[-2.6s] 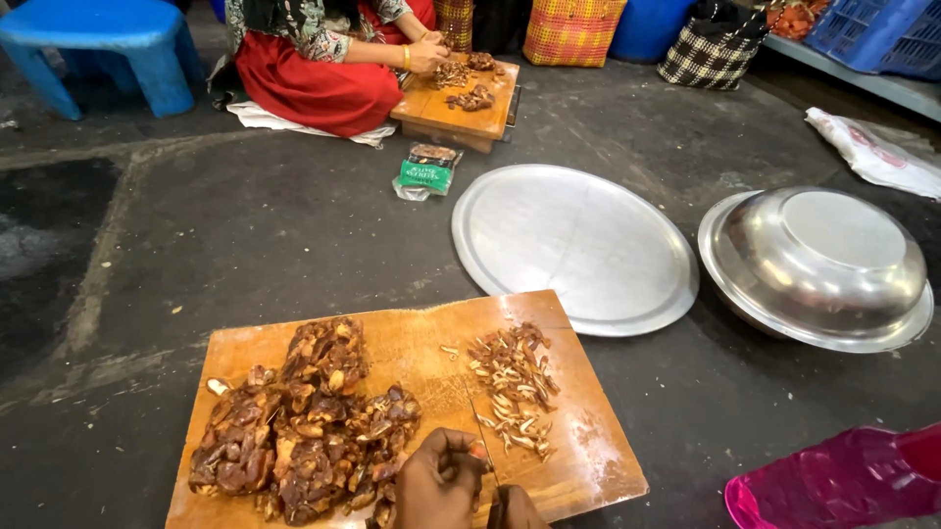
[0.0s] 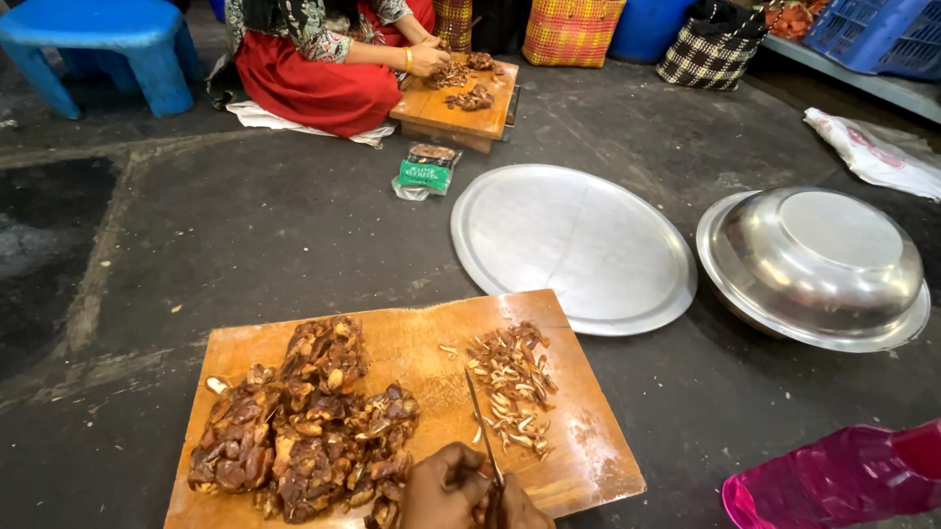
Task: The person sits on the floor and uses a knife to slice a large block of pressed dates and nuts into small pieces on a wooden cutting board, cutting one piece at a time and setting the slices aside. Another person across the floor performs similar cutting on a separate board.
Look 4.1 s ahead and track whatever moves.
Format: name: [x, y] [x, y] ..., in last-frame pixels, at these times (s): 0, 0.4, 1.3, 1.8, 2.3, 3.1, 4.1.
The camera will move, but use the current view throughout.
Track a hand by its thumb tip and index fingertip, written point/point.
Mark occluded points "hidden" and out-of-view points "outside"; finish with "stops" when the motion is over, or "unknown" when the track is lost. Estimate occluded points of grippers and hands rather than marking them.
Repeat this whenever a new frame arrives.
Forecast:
kitchen knife: [487, 441] [483, 437] [524, 437] [576, 431] [570, 433] [561, 441] [479, 459]
left hand: [484, 481]/[486, 473] [483, 472]/[483, 467] [493, 455]/[489, 445] [464, 446]/[459, 434] [484, 446]/[470, 431] [432, 482]/[442, 465] [472, 460]/[473, 442]
right hand: [490, 494]/[493, 475] [492, 480]/[504, 482] [507, 487]/[500, 490] [552, 465]/[546, 475] [546, 475]/[543, 476] [537, 482]/[539, 491] [491, 502]/[491, 507]

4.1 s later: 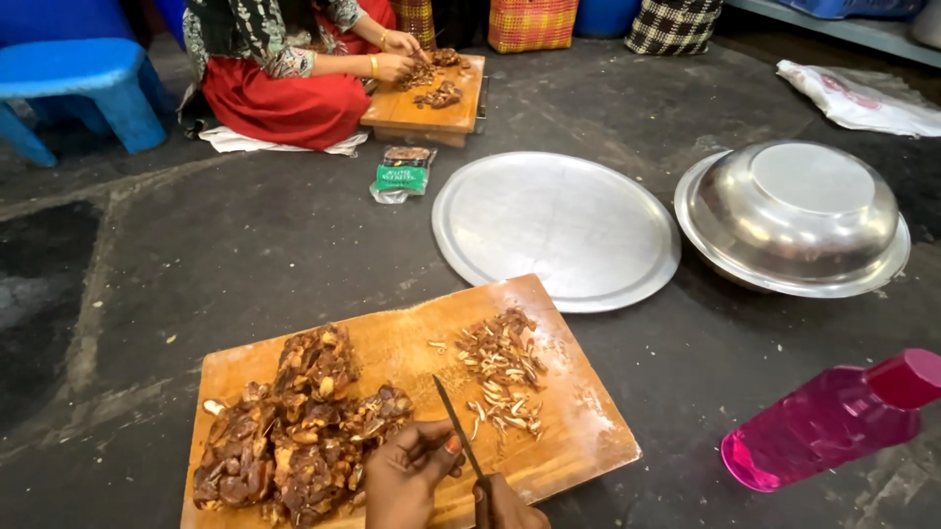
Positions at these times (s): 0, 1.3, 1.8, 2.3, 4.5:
kitchen knife: [466, 445] [480, 437] [479, 431] [489, 424] outside
small date piece: [453, 464] [471, 476] [473, 477] [470, 476] hidden
left hand: [455, 446]/[455, 429] [467, 453]/[470, 443] [473, 457]/[475, 444] [474, 436]/[478, 421] outside/[396, 515]
right hand: [482, 484]/[482, 489] [487, 473]/[480, 468] [484, 475]/[483, 457] [489, 467]/[482, 457] outside

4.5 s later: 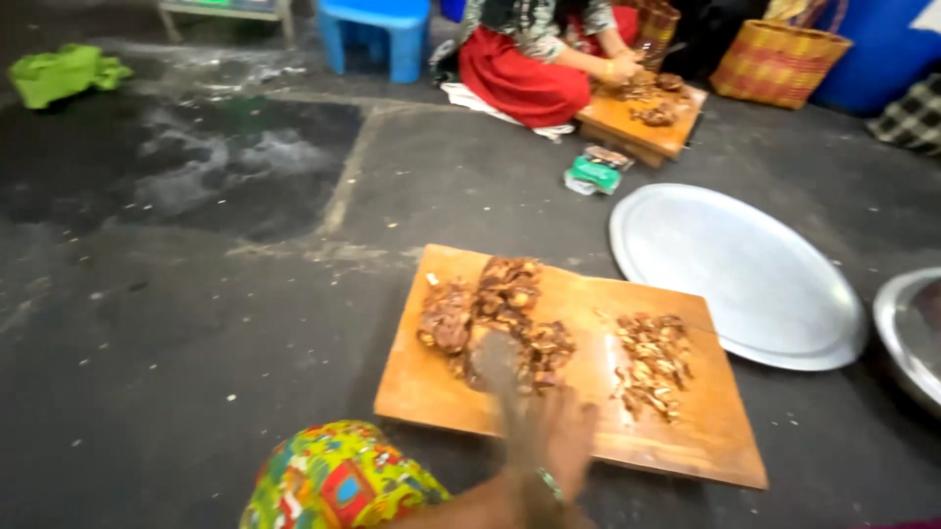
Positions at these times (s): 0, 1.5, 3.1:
kitchen knife: [510, 411] [624, 420] [615, 424]
small date piece: hidden [587, 423] [609, 446]
left hand: [577, 443]/[586, 415] [592, 403]/[593, 399] [615, 435]/[616, 428]
right hand: [612, 477]/[633, 463] [630, 463]/[634, 458] [628, 476]/[636, 460]

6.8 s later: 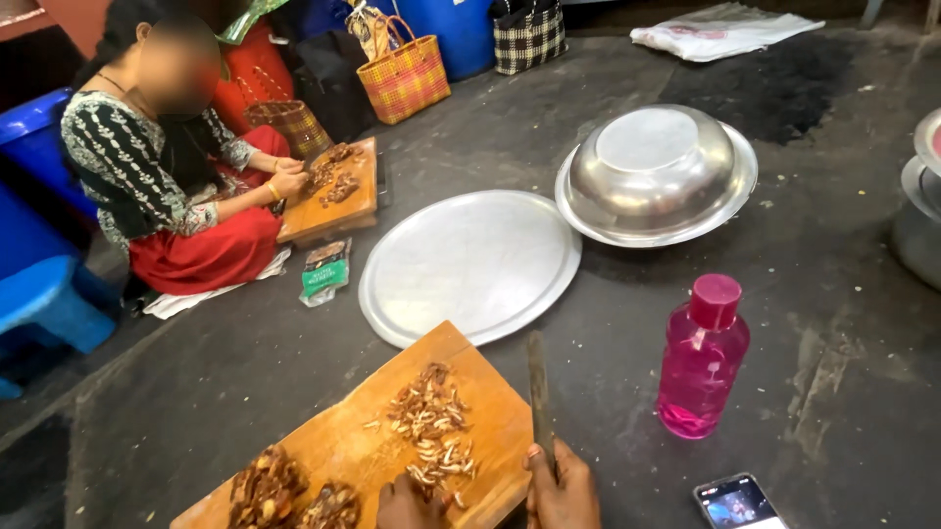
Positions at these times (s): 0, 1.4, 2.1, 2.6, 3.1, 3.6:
kitchen knife: [541, 419] [527, 430] [512, 447] [488, 453] [456, 490] [465, 497]
left hand: [438, 520]/[417, 517] [402, 439]/[404, 416] outside/[354, 527] outside outside/[397, 525] outside
right hand: [532, 446]/[526, 459] [521, 459]/[520, 479] [502, 487]/[508, 495] [486, 499]/[496, 499] outside/[482, 515] outside

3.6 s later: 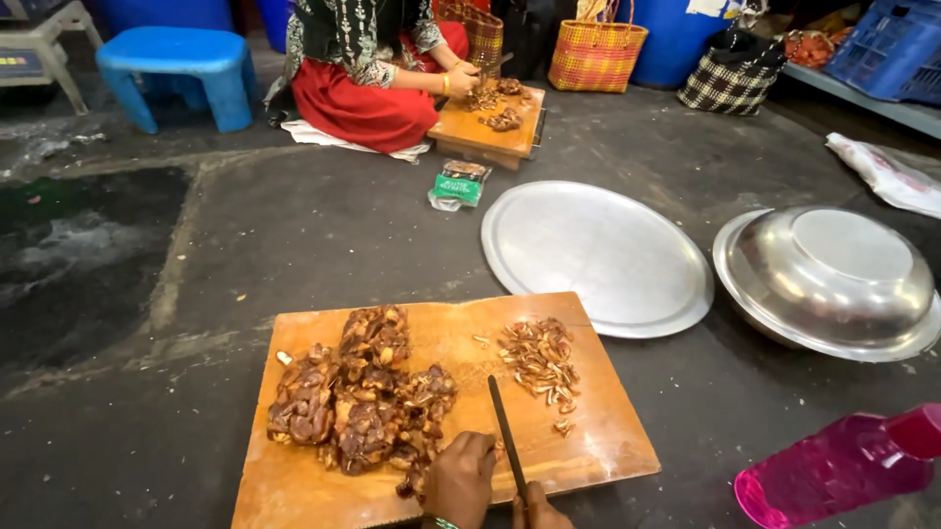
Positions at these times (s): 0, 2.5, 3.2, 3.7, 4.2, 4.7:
kitchen knife: [509, 444] hidden [454, 464] [440, 462] [523, 474] [585, 466]
small date piece: [496, 453] [537, 498] stops

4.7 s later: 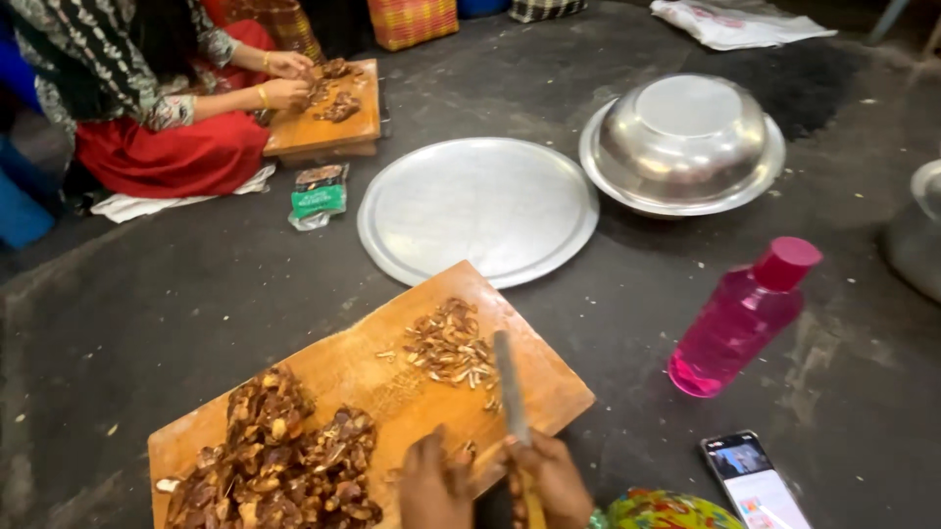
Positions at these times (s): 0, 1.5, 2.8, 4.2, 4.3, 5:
kitchen knife: [515, 411] [462, 427] [457, 427] [473, 407] [469, 417] [457, 426]
small date piece: [465, 453] [444, 441] [443, 456] [452, 463] [441, 458] [436, 452]
left hand: [455, 452]/[438, 426] [448, 438]/[449, 429] [447, 437]/[449, 432] [462, 444]/[459, 424] [449, 435]/[454, 425] [440, 432]/[446, 428]
right hand: [507, 439]/[502, 456] [485, 471]/[488, 461] [477, 470]/[480, 465] [482, 458]/[486, 450] [477, 468]/[479, 443] [475, 476]/[476, 471]

